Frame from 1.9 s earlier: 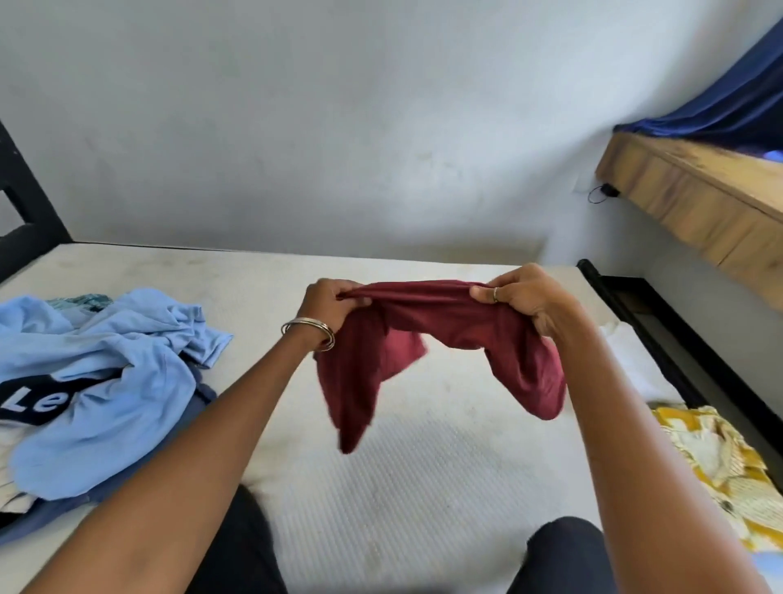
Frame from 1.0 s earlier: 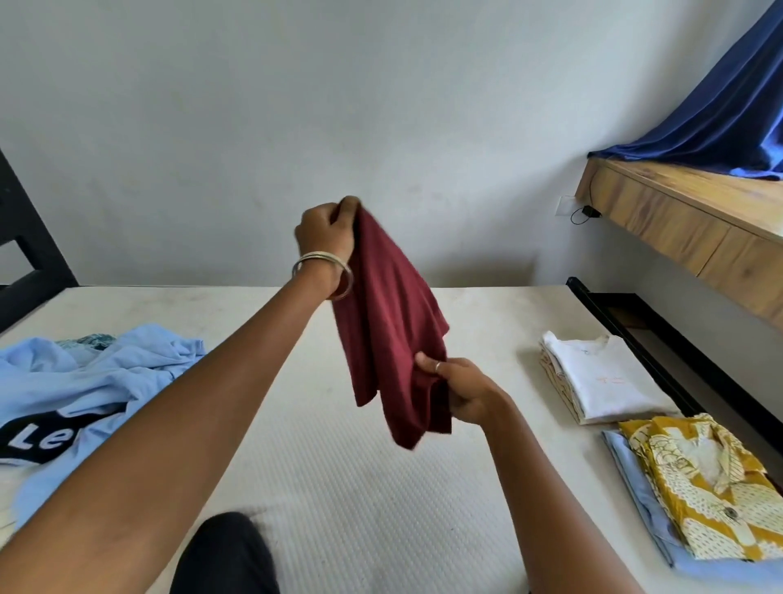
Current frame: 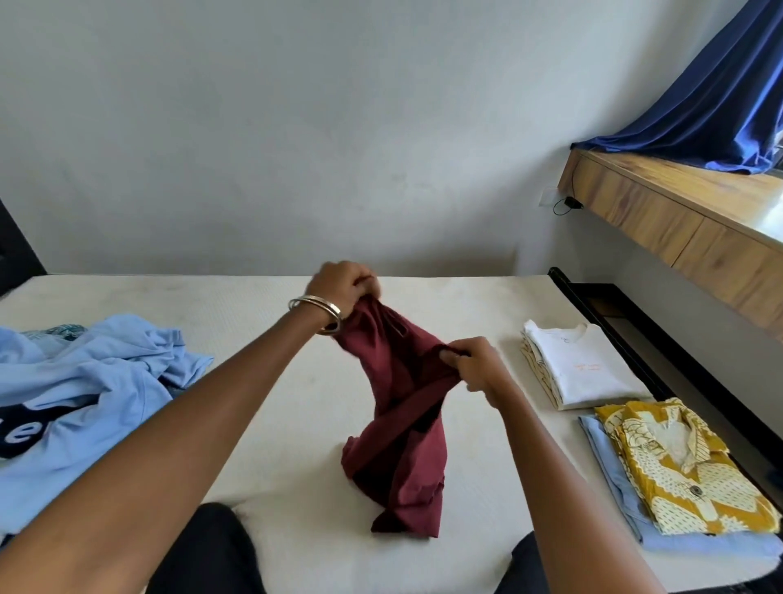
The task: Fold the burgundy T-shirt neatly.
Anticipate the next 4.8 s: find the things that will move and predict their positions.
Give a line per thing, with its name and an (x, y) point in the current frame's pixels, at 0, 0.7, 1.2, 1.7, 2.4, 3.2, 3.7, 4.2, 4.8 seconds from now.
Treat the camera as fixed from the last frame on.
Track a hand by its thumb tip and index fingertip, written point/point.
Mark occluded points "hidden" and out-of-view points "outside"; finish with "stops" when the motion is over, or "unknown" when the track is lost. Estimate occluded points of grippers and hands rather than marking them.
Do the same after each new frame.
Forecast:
burgundy T-shirt: (401, 414) (421, 342) (403, 339) (399, 380) (382, 367) (387, 350) (390, 389) (368, 367) (377, 361)
left hand: (375, 282)/(378, 294) (339, 243)/(334, 244) (381, 222)/(384, 212) (429, 302)/(412, 251) (301, 241)/(302, 265) (334, 227)/(335, 237) (399, 301)/(406, 274) (391, 242)/(391, 245) (358, 228)/(359, 233)
right hand: (444, 356)/(443, 363) (480, 245)/(484, 267) (470, 354)/(468, 339) (409, 248)/(404, 226) (412, 335)/(424, 327) (437, 277)/(421, 284) (383, 295)/(388, 291) (430, 401)/(434, 405) (458, 373)/(461, 372)

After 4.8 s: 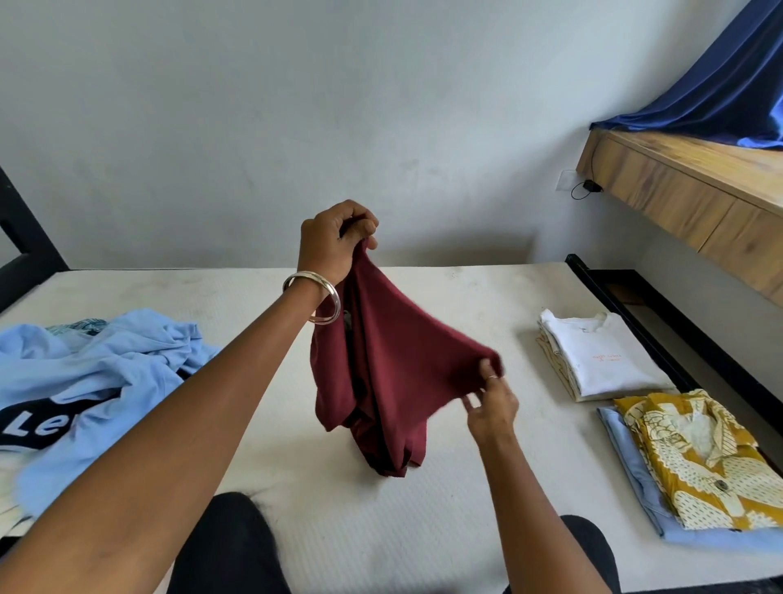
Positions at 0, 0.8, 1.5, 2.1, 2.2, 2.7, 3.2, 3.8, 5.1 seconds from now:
burgundy T-shirt: (391, 355) (408, 374) (423, 346) (428, 354) (413, 348) (389, 330) (390, 384) (399, 292) (380, 413)
left hand: (370, 220)/(371, 225) (312, 302)/(318, 314) (395, 381)/(375, 360) (324, 317)/(325, 309) (319, 284)/(324, 276) (295, 237)/(289, 244) (275, 418)/(274, 403) (308, 219)/(305, 214) (282, 507)/(284, 483)
right hand: (473, 366)/(476, 364) (513, 306)/(514, 311) (474, 232)/(465, 237) (520, 250)/(520, 255) (531, 267)/(534, 261) (509, 271)/(506, 267) (511, 330)/(514, 341) (498, 248)/(507, 243) (527, 503)/(528, 500)

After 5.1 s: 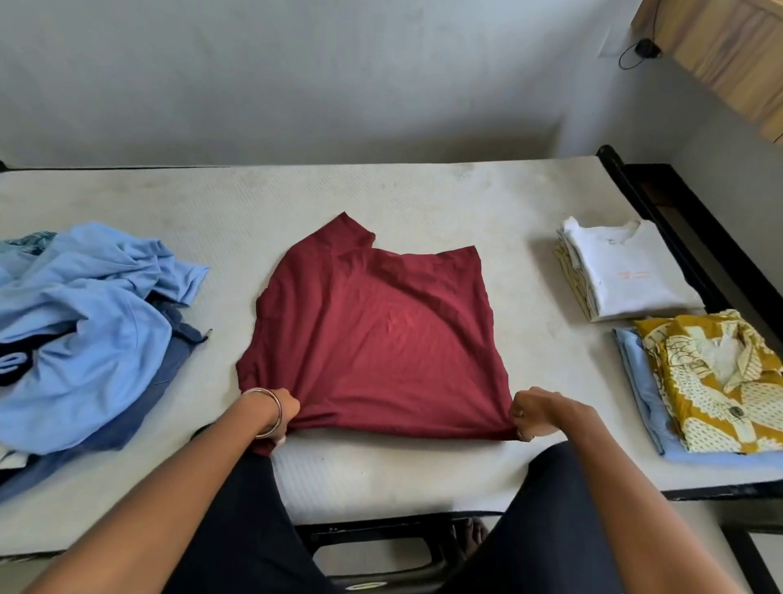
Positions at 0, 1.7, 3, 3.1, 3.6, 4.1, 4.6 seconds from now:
burgundy T-shirt: (377, 343) (379, 333) (382, 312) (360, 313) (373, 325) (372, 330) (373, 333)
left hand: (277, 438)/(279, 412) (279, 398)/(243, 375) (252, 372)/(252, 373) (251, 375)/(254, 368) (248, 390)/(260, 381) (269, 377)/(261, 389) (363, 425)/(368, 404)
right hand: (531, 433)/(532, 430) (487, 379)/(501, 365) (344, 305)/(320, 287) (363, 334)/(332, 321) (359, 343)/(378, 339) (392, 329)/(392, 338) (453, 368)/(471, 364)

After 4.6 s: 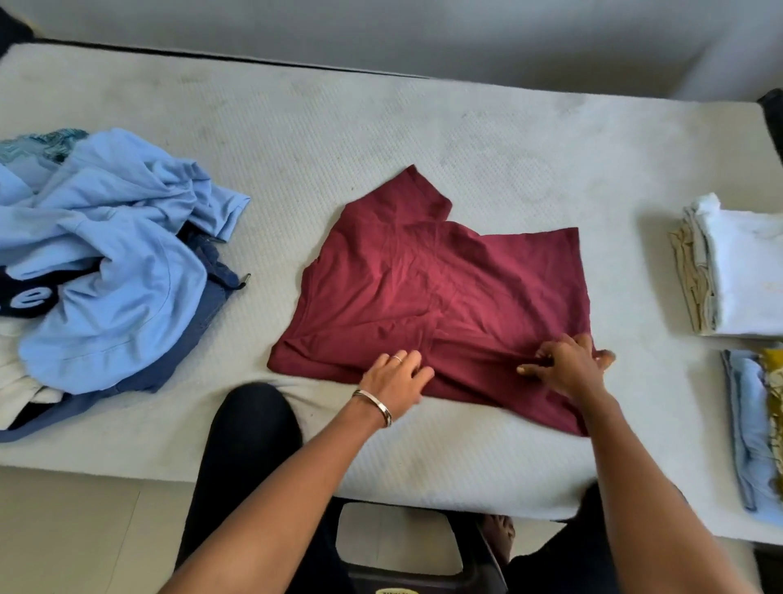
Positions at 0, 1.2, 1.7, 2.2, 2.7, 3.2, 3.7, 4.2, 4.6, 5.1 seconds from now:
burgundy T-shirt: (434, 309) (443, 307) (445, 304) (446, 306) (442, 306) (445, 316) (450, 304) (447, 338) (444, 346) (453, 355)
left hand: (408, 410)/(416, 388) (396, 342)/(396, 311) (401, 376)/(406, 354) (395, 382)/(442, 348) (388, 287)/(393, 273) (387, 223)/(368, 196) (373, 192)/(368, 194) (348, 289)/(347, 284) (342, 365)/(332, 342) (354, 351)/(394, 344)
right hand: (521, 366)/(543, 366) (602, 402)/(609, 393) (566, 382)/(571, 362) (509, 362)/(540, 339) (533, 321)/(553, 303) (520, 258)/(514, 237) (553, 249)/(569, 247) (599, 350)/(586, 341) (591, 406)/(581, 394) (405, 337)/(388, 281)

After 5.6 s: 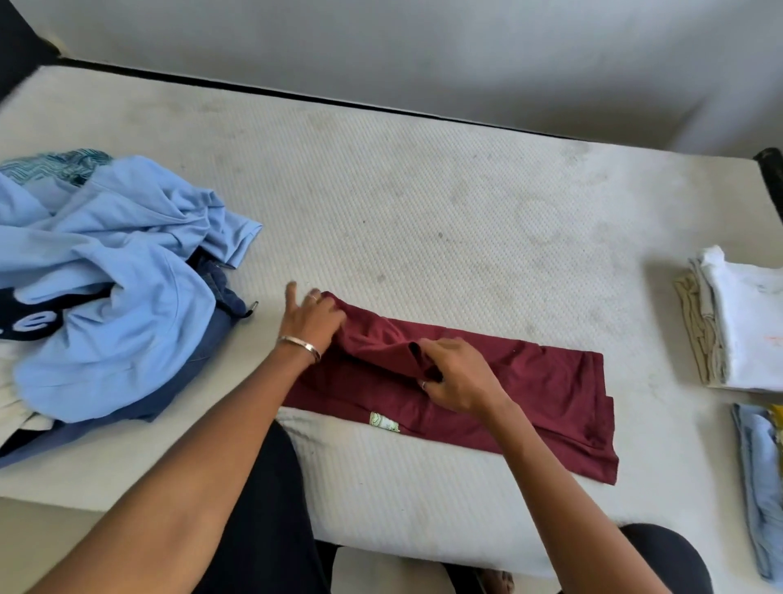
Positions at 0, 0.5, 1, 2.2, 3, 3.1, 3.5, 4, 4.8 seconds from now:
burgundy T-shirt: (453, 394) (453, 389) (449, 387) (472, 394) (460, 386) (451, 385) (459, 388) (455, 386) (446, 384)
left hand: (327, 320)/(340, 311) (306, 326)/(344, 298) (345, 327)/(350, 315) (452, 387)/(464, 370) (456, 372)/(454, 354) (441, 369)/(437, 354) (449, 384)/(453, 347) (456, 406)/(453, 345) (474, 415)/(483, 415)
right hand: (418, 380)/(420, 369) (385, 405)/(390, 402) (440, 359)/(456, 337) (618, 353)/(628, 353) (622, 411)/(637, 400) (597, 392)/(607, 379) (533, 379)/(552, 354) (510, 408)/(528, 370) (587, 435)/(588, 434)

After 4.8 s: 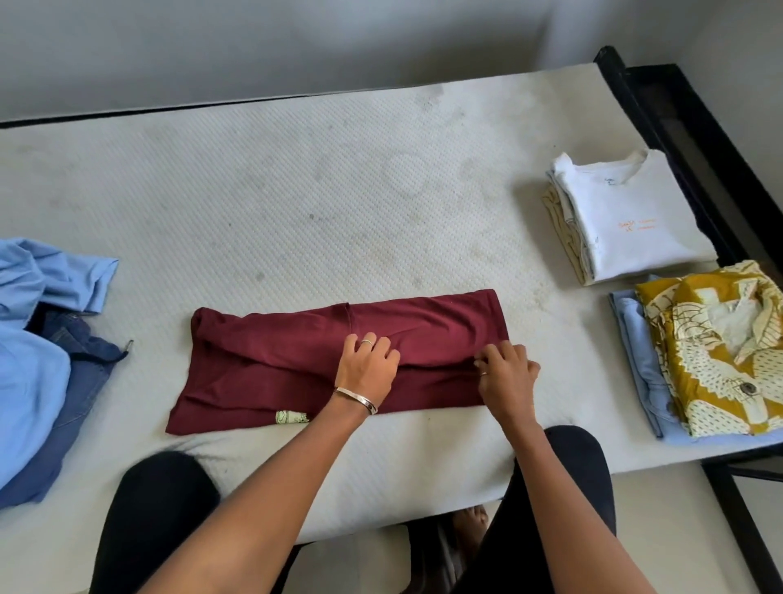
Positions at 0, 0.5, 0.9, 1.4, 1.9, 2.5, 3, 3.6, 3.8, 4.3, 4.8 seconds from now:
burgundy T-shirt: (343, 361) (343, 362) (304, 363) (283, 352) (261, 363) (253, 347) (336, 342) (344, 363) (347, 364) (557, 294) (645, 218)
left hand: (378, 382)/(383, 379) (414, 419)/(424, 361) (400, 295)/(423, 326) (248, 324)/(250, 320) (192, 360)/(183, 337) (220, 334)/(258, 345) (279, 324)/(302, 339) (314, 386)/(315, 376) (325, 362)/(323, 360) (534, 287)/(521, 257) (614, 229)/(587, 221)
right hand: (486, 365)/(486, 364) (479, 348)/(493, 353) (404, 348)/(398, 329) (389, 347)/(378, 346) (314, 351)/(342, 346) (262, 336)/(263, 326) (360, 434)/(341, 410) (387, 380)/(398, 382) (399, 384)/(401, 375) (614, 310)/(615, 274) (717, 231)/(728, 208)

